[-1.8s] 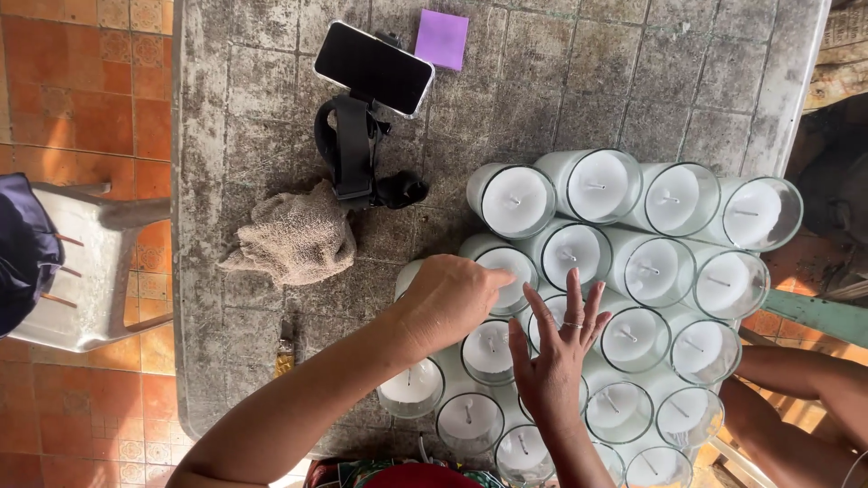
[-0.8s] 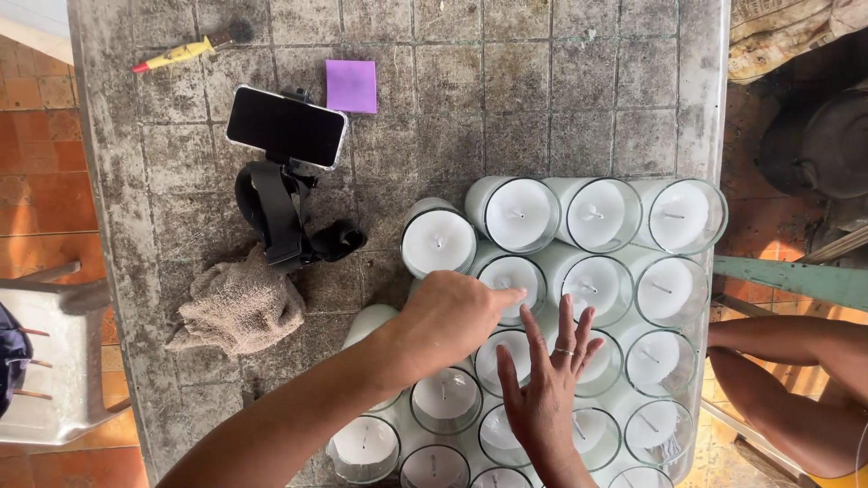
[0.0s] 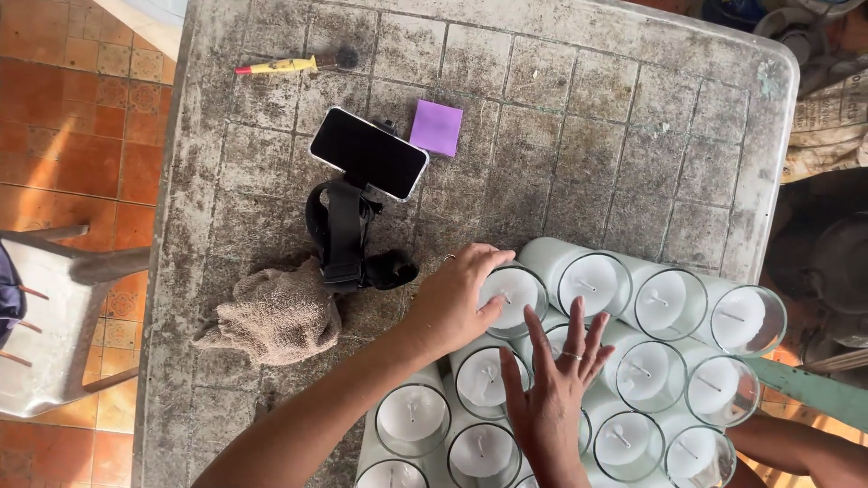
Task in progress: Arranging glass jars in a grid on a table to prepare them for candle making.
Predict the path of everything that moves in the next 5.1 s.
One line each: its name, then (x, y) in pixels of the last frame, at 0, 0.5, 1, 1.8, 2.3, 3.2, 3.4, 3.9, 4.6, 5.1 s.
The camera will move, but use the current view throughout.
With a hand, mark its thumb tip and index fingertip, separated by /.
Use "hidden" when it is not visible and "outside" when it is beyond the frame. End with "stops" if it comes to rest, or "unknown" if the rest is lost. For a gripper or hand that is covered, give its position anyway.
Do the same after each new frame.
left hand: (502, 299)/(510, 257) (497, 295)/(510, 251) (578, 302)/(609, 289) (661, 301)/(697, 306) (669, 304)/(695, 316) (685, 365)/(719, 371) (670, 380)/(693, 389) (652, 384)/(688, 395) outside outside
right hand: (504, 354)/(526, 313) (528, 368)/(554, 327) (560, 379)/(601, 335) (600, 386)/(663, 347) (620, 394)/(684, 355) (698, 442)/(746, 413) (695, 449)/(742, 419) outside outside outside

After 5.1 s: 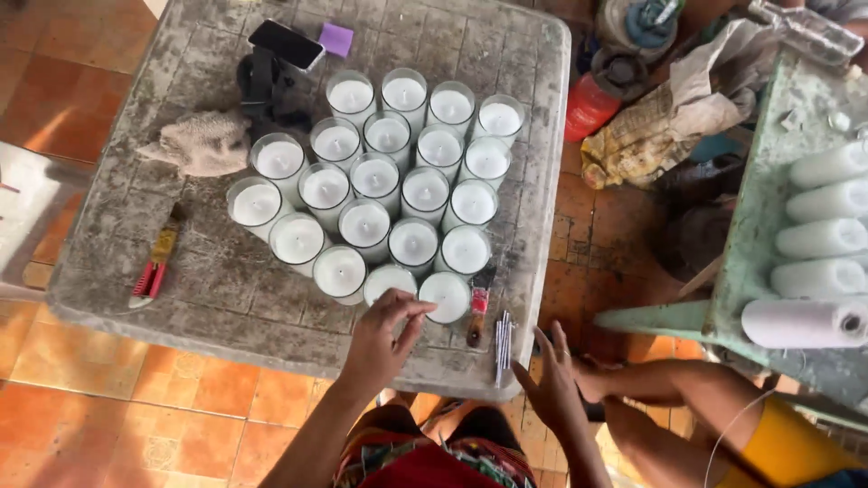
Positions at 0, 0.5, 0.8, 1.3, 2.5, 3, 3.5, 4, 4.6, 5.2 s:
glass jar with white candle: (487, 160) (487, 160) (487, 160) (487, 160) (512, 150) (512, 149) (513, 159) (512, 161) (511, 161) (533, 158)
left hand: (419, 313)/(432, 302) (499, 271)/(511, 257) (503, 245)/(511, 229) (490, 163)/(491, 150) (521, 161)/(506, 153) (520, 159)/(505, 150) (511, 168)/(507, 162) (526, 194)/(528, 192) (519, 197)/(518, 192) (520, 168)/(517, 159)
right hand: (513, 363)/(532, 327) (527, 156)/(530, 144) (529, 149)/(533, 145) (500, 139)/(509, 150) (515, 142)/(511, 151) (514, 141)/(510, 150) (530, 147)/(522, 152) (519, 154)/(519, 156) (516, 150)/(520, 152) (533, 146)/(515, 145)

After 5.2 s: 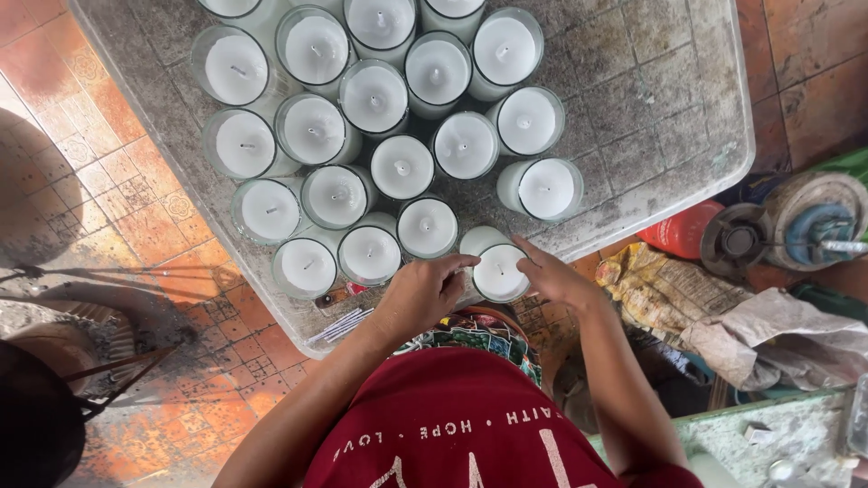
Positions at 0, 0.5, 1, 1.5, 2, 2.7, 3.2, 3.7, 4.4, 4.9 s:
glass jar with white candle: (499, 270) (502, 270) (501, 272) (499, 272) (499, 269) (488, 213) stops
glass jar with white candle: (547, 188) (547, 188) (547, 188) (547, 188) (547, 188) (547, 188) (558, 249) (576, 261) (574, 248) (575, 250)
left hand: (458, 278)/(473, 263) (484, 289)/(493, 276) (460, 309)/(472, 300) (443, 319)/(453, 311) (435, 314)/(447, 307) (443, 307)/(454, 298) (515, 290)/(529, 274) (577, 245)/(594, 236) (558, 245)/(572, 234) (556, 248)/(571, 234)
right hand: (516, 258)/(517, 230) (518, 273)/(527, 245) (517, 278)/(524, 250) (505, 277)/(519, 251) (550, 271)/(508, 258) (561, 211)/(585, 197) (592, 268)/(590, 234) (589, 272)/(602, 258) (602, 221)/(590, 201) (601, 260)/(595, 225)

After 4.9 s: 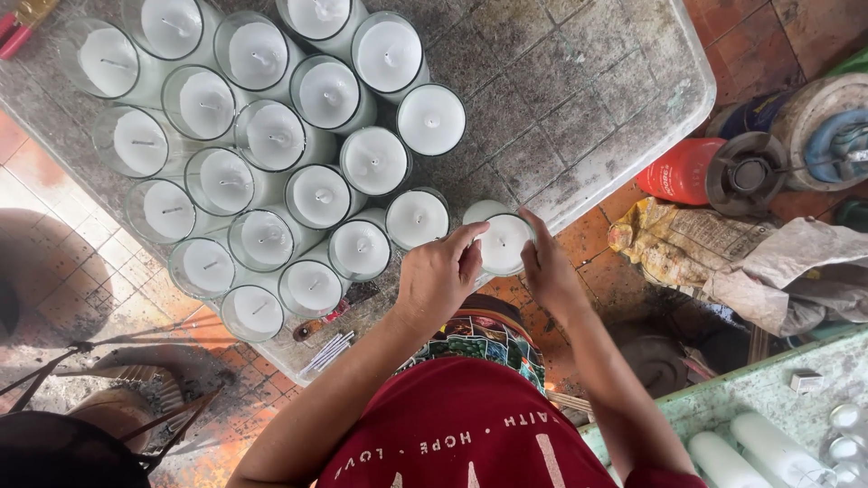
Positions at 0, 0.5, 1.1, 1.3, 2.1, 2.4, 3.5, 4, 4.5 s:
glass jar with white candle: (503, 241) (510, 261) (511, 260) (511, 260) (506, 262) (505, 261) (462, 191) stops
glass jar with white candle: (359, 248) (359, 248) (359, 248) (359, 248) (359, 248) (359, 248) (359, 248) (374, 271) (399, 293)
left hand: (471, 246)/(484, 229) (487, 270)/(497, 259) (494, 273)/(513, 256) (494, 276)/(513, 257) (441, 336)/(451, 326) (433, 333)/(446, 324) (331, 318)/(341, 303) (314, 339)/(325, 323) (387, 327)/(394, 313)
right hand: (530, 247)/(520, 211) (519, 252)/(529, 215) (510, 274)/(539, 246) (509, 273)/(542, 246) (501, 274)/(534, 252) (501, 274)/(532, 252) (433, 277)/(446, 250) (384, 305)/(384, 299) (413, 332)/(404, 321)

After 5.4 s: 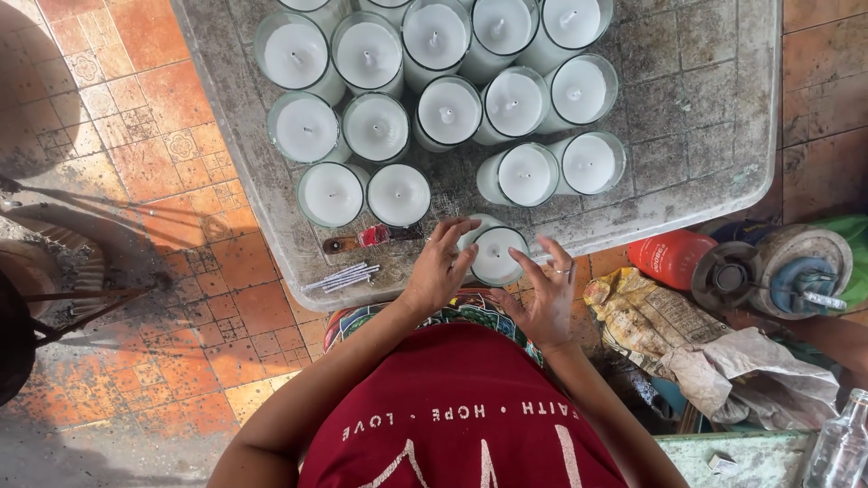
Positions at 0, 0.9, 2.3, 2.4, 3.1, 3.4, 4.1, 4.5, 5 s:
glass jar with white candle: (496, 253) (499, 258) (466, 195) (465, 186) (462, 178) stops
left hand: (476, 249)/(479, 224) (492, 254)/(487, 224) (409, 254)/(413, 240) (407, 250)/(413, 239) (420, 262)/(418, 252) (421, 245)/(414, 229) (399, 270)/(398, 279) (496, 161)/(499, 171) (546, 117)/(549, 127)
right hand: (488, 288)/(511, 251) (478, 288)/(496, 256) (440, 222)/(473, 199) (440, 217)/(475, 197) (485, 207)/(549, 179) (485, 209)/(549, 176) (616, 225)/(619, 244) (629, 55)/(646, 35) (590, 62)/(597, 41)

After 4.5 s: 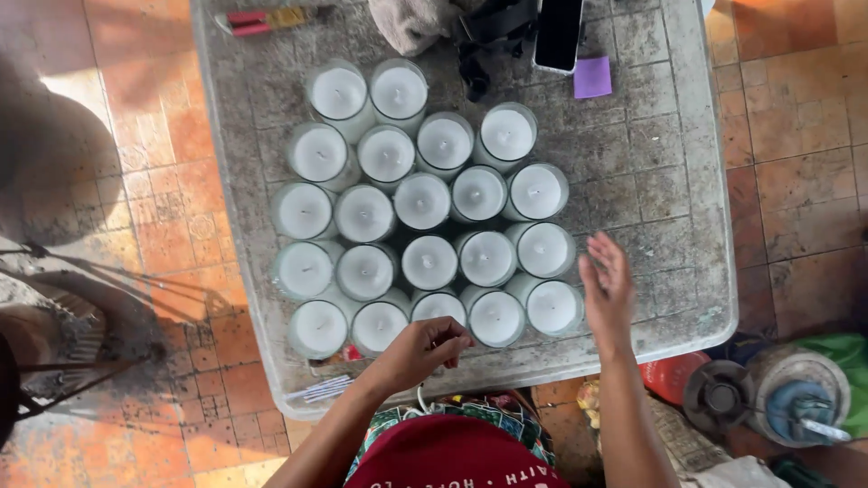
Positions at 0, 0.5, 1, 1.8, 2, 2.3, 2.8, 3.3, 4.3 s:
bundle of white wick sticks: (323, 389) (323, 389) (323, 389) (323, 389) (323, 389) (323, 389) (323, 389) (323, 389) (354, 403)
left hand: (464, 344)/(468, 349) (510, 307)/(514, 312) (507, 299)/(512, 304) (467, 349)/(473, 353) (387, 369)/(397, 371) (245, 377)/(264, 379) (251, 377)/(230, 314) (259, 341)/(276, 289) (332, 407)/(335, 401)
right hand: (581, 260)/(597, 241) (555, 246)/(563, 224) (555, 247)/(560, 223) (638, 235)/(646, 224) (638, 274)/(664, 265) (362, 392)/(360, 392) (303, 427)/(307, 419) (273, 468)/(288, 460) outside

